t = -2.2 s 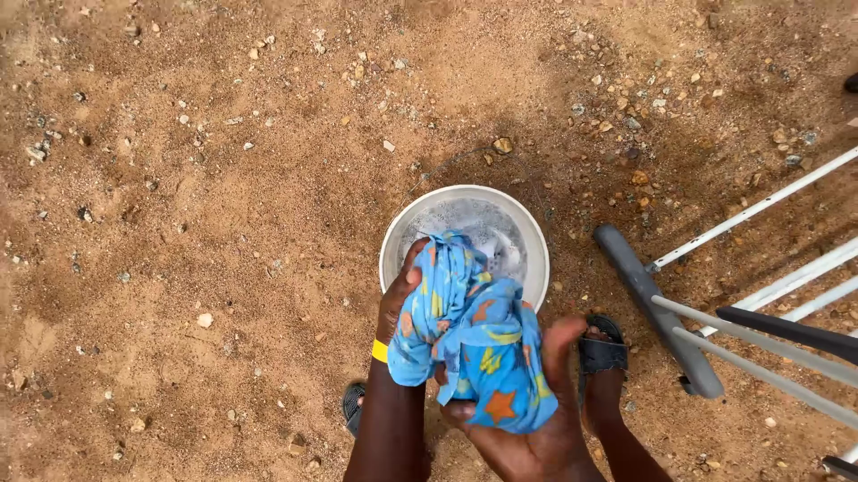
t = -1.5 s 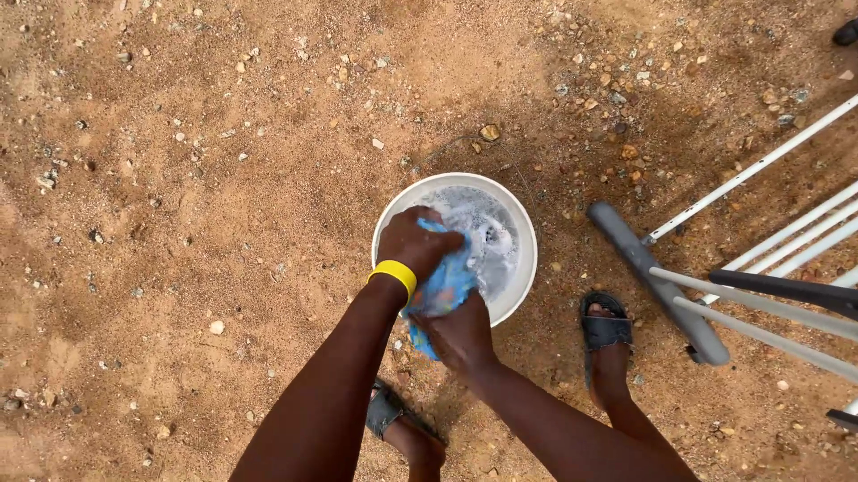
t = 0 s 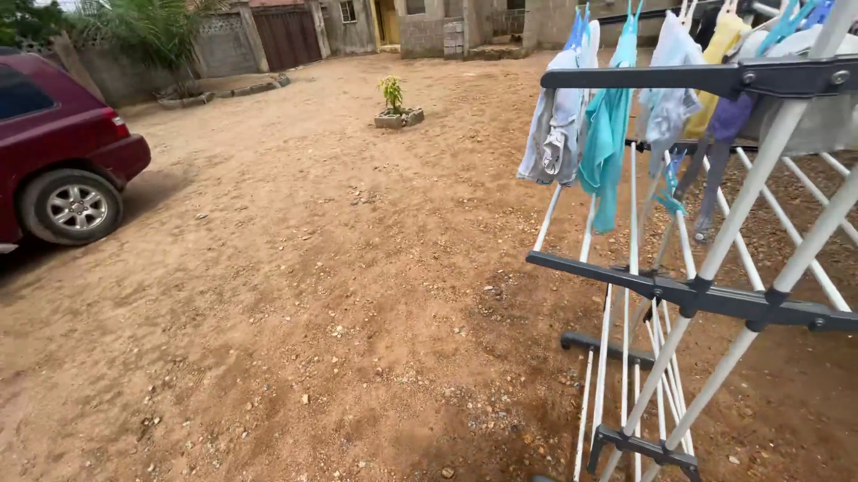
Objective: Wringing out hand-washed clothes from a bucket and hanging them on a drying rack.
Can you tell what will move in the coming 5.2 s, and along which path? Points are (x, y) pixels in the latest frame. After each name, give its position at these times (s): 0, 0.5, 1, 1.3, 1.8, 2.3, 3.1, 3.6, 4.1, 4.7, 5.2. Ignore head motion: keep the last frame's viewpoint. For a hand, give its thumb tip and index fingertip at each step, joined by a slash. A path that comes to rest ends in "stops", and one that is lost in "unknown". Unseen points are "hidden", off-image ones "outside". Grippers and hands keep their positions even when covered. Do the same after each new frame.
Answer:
blue star-print cloth: hidden (481, 433) (584, 437) outside outside outside outside outside (836, 260) (829, 293) (790, 350)

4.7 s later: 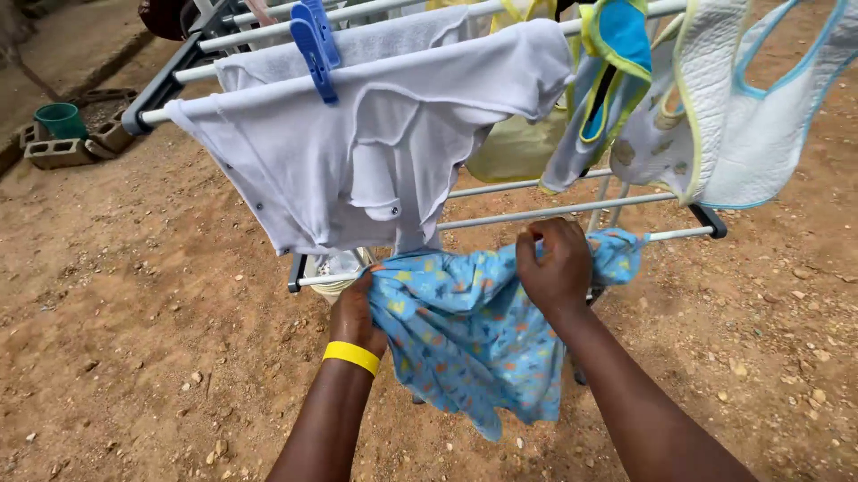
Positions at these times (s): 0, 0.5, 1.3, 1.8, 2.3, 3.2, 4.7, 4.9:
blue star-print cloth: (476, 321) (428, 319) (465, 325) (492, 319) (521, 317) (493, 321) stops
left hand: (367, 267)/(381, 261) (299, 251)/(303, 246) (294, 274)/(276, 277) (291, 263)/(285, 258) (281, 260)/(285, 278) (262, 298)/(257, 307) (233, 235)/(239, 240) (269, 224)/(272, 230)
right hand: (512, 253)/(523, 252) (552, 294)/(561, 296) (719, 218)/(706, 215) (735, 227)/(730, 224) (725, 232)/(727, 238) (691, 312)/(687, 317) (308, 247)/(312, 249) (314, 242)/(316, 247)

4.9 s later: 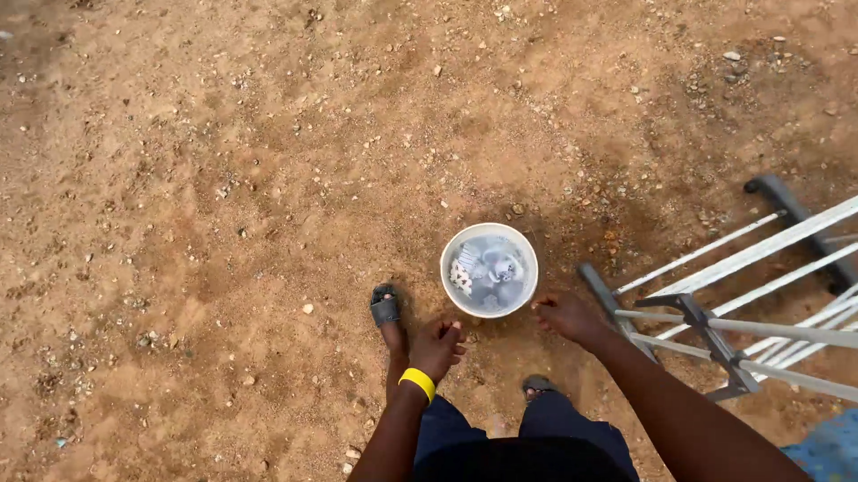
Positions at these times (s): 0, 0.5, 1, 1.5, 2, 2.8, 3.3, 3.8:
white striped cloth: (485, 272) (500, 275) (494, 269) (505, 271) (499, 275) (508, 254) (493, 285) (496, 275)
left hand: (459, 330)/(462, 334) (473, 293)/(472, 289) (489, 287)/(484, 283) (498, 302)/(497, 293) (499, 291)/(501, 280) (497, 265)/(510, 279) (490, 268)/(483, 276) (492, 264)/(493, 269)
right hand: (537, 316)/(537, 318) (482, 315)/(486, 312) (502, 295)/(501, 297) (507, 291)/(520, 282) (504, 278)/(515, 289) (501, 265)/(511, 265) (507, 277)/(513, 295) (509, 285)/(509, 289)

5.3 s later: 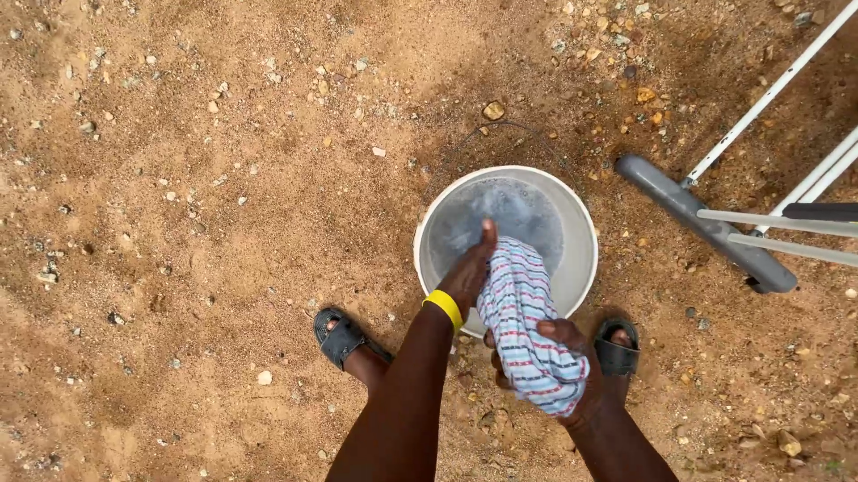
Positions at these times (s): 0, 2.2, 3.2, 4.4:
white striped cloth: (527, 325) (553, 344) (507, 295) (497, 287)
left hand: (500, 236)/(496, 247) (495, 265)/(560, 245) (527, 200)/(530, 213) (503, 225)/(492, 213)
right hand: (530, 326)/(497, 318) outside/(516, 397) (494, 365)/(481, 311) (487, 304)/(523, 301)

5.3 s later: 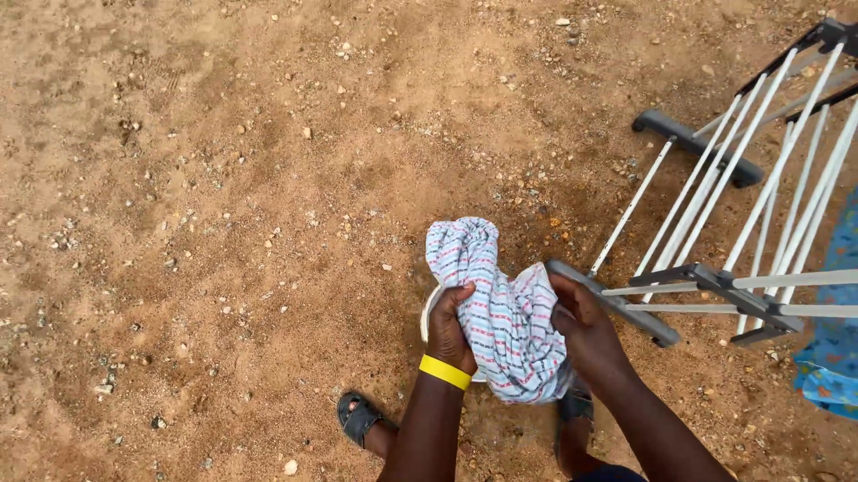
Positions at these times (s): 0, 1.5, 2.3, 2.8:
white striped cloth: (499, 315) outside outside outside
right hand: (541, 325)/(563, 280) outside outside unknown

